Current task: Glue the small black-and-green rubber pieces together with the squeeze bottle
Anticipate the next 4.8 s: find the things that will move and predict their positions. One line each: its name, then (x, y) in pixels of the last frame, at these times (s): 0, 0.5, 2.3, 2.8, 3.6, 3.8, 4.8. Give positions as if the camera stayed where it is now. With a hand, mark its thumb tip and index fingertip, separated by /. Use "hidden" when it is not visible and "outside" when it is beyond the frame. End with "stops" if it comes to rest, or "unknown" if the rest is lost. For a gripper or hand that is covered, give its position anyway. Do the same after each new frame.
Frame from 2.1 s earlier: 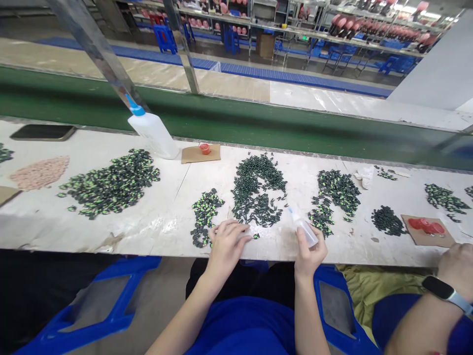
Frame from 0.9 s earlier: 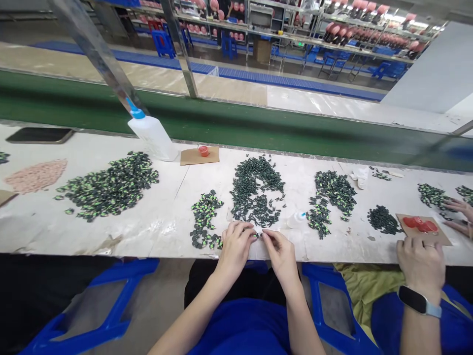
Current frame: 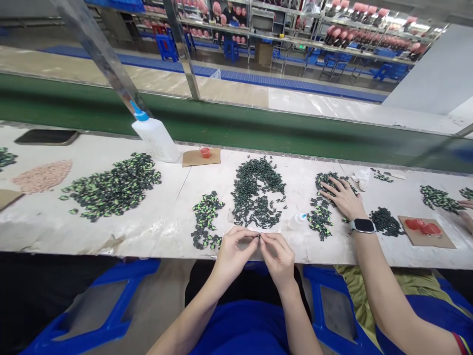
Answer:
small squeeze glue bottle with blue tip: (298, 221) (298, 221) (286, 238) (278, 241) (278, 240) (296, 235) (295, 218)
left hand: (257, 239)/(260, 237) (260, 242)/(261, 234) (248, 238)/(251, 240) (250, 237)/(252, 235) (249, 238)/(251, 236) (250, 239)/(252, 238) (249, 233)/(253, 235)
right hand: (264, 241)/(257, 239) (268, 242)/(265, 236) (288, 233)/(283, 235) (276, 235)/(275, 240) (277, 234)/(279, 247) (294, 232)/(292, 232) (258, 234)/(253, 236)

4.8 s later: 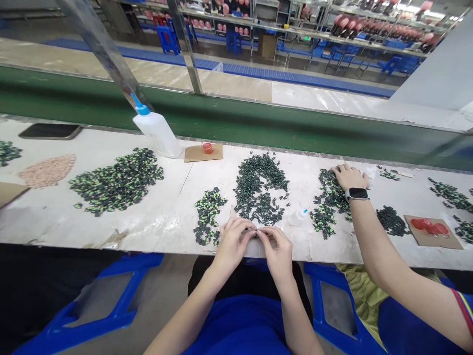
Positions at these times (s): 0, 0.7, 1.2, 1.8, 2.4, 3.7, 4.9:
small squeeze glue bottle with blue tip: (298, 216) (298, 216) (298, 216) (298, 216) (298, 216) (275, 234) (300, 227)
black-and-green rubber piece: (255, 232) (257, 233) (260, 234) (262, 238) hidden hidden hidden
left hand: (251, 230)/(256, 233) (251, 234)/(257, 233) (258, 238)/(261, 235) (259, 242)/(263, 233) (218, 238)/(223, 238) (248, 233)/(249, 231) (248, 234)/(249, 232)
right hand: (260, 232)/(256, 233) (261, 234)/(258, 234) (264, 240)/(261, 241) (265, 242)/(263, 240) (293, 225)/(309, 213) (271, 229)/(275, 240) (296, 226)/(298, 227)

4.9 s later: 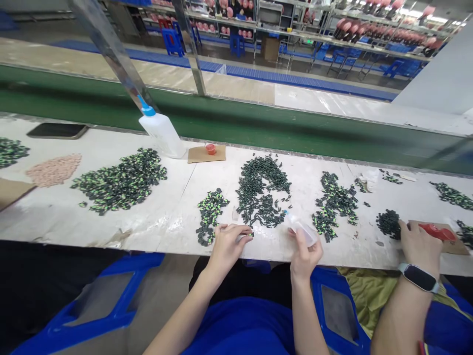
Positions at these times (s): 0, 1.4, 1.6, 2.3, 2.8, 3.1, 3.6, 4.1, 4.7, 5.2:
small squeeze glue bottle with blue tip: (302, 230) (302, 220) stops
black-and-green rubber piece: (252, 235) (249, 235) (252, 233) (256, 237) (256, 238) (257, 240) (256, 242) (255, 244) hidden hidden
small dark rubber piece: hidden (263, 226) (265, 228) (259, 236) (258, 237) (259, 240) (258, 243) (257, 244) hidden hidden
left hand: (249, 236)/(251, 233) (247, 234)/(251, 232) (247, 233)/(252, 233) (249, 235)/(257, 236) (247, 236)/(257, 237) (247, 238)/(256, 240) (247, 238)/(257, 242) (247, 241)/(256, 243) (216, 222)/(225, 226) (216, 219)/(222, 222)
right hand: (298, 229)/(300, 229) (265, 228)/(266, 229) (265, 232)/(261, 228) (261, 240)/(256, 237) (259, 241)/(257, 240) (256, 244)/(259, 236) (255, 246)/(258, 239) (255, 248)/(256, 239) (332, 226)/(337, 218) (297, 224)/(305, 218)

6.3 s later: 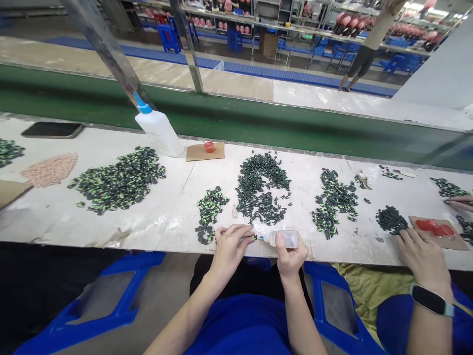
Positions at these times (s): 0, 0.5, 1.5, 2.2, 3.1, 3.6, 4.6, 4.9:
small squeeze glue bottle with blue tip: (282, 239) (279, 237) (308, 224) stops
black-and-green rubber piece: (255, 237) (255, 236) (254, 237) (254, 237) (253, 234) (255, 234) (265, 248) hidden
small dark rubber piece: hidden hidden hidden hidden (264, 231) (258, 233) (267, 248) hidden
left hand: (250, 237)/(254, 229) (251, 234)/(253, 234) (250, 236)/(252, 232) (251, 225)/(255, 225) (249, 233)/(253, 232) (249, 232)/(255, 232) (260, 248)/(268, 249) (231, 236)/(235, 232)
right hand: (278, 233)/(280, 241) (277, 231)/(277, 241) (301, 225)/(312, 223) (290, 233)/(301, 232) (265, 233)/(269, 237) (259, 235)/(256, 230) (267, 251)/(261, 247) (327, 240)/(329, 242)

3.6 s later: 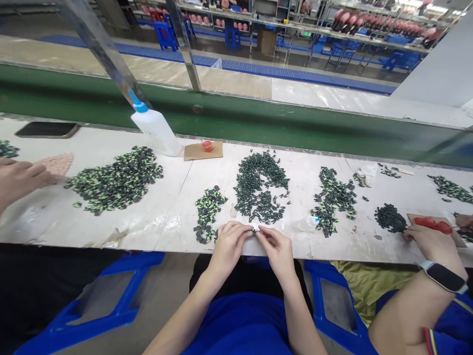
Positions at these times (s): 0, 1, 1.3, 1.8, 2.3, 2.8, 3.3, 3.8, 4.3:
small squeeze glue bottle with blue tip: (307, 223) (307, 223) (307, 223) (307, 223) (298, 235) (279, 232) (265, 230) (266, 231) (294, 223)
black-and-green rubber piece: (253, 233) (264, 246) hidden hidden hidden hidden hidden hidden hidden
small dark rubber piece: (256, 232) (265, 246) hidden hidden hidden hidden hidden hidden hidden
left hand: (247, 231)/(254, 231) (259, 247)/(267, 248) (230, 235)/(234, 231) (214, 240)/(224, 240) (234, 230)/(248, 228) (239, 228)/(245, 225) stops
right hand: (257, 234)/(254, 229) (265, 250)/(260, 245) (326, 238)/(327, 240) (299, 229)/(312, 221) (289, 239)/(295, 230) (276, 227)/(276, 228) (262, 226)/(263, 228) (262, 227)/(262, 229) (288, 225)/(294, 220)

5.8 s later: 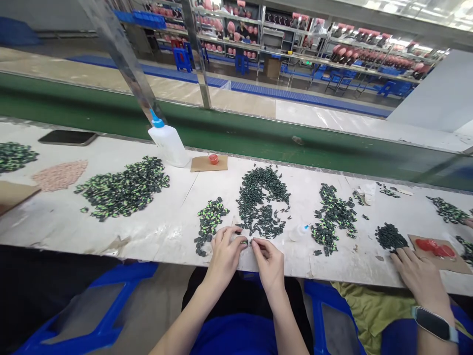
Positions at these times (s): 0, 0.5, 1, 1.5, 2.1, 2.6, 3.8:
small squeeze glue bottle with blue tip: (299, 233) (299, 233) (299, 233) (299, 233) (299, 233) (299, 233) (283, 252)
black-and-green rubber piece: (246, 242) (253, 248) (257, 251) (259, 256) (270, 261) hidden hidden
small dark rubber piece: (251, 242) (254, 248) (259, 251) (261, 256) (272, 261) hidden hidden
left hand: (242, 242)/(245, 242) (247, 246)/(252, 250) (254, 253)/(253, 247) (256, 258)/(253, 246) (264, 265)/(263, 254) (214, 234)/(222, 236) (245, 245)/(249, 242)
right hand: (253, 243)/(250, 241) (254, 250)/(253, 249) (261, 253)/(260, 252) (265, 259)/(264, 248) (276, 263)/(273, 253) (303, 244)/(313, 228) (280, 247)/(277, 253)

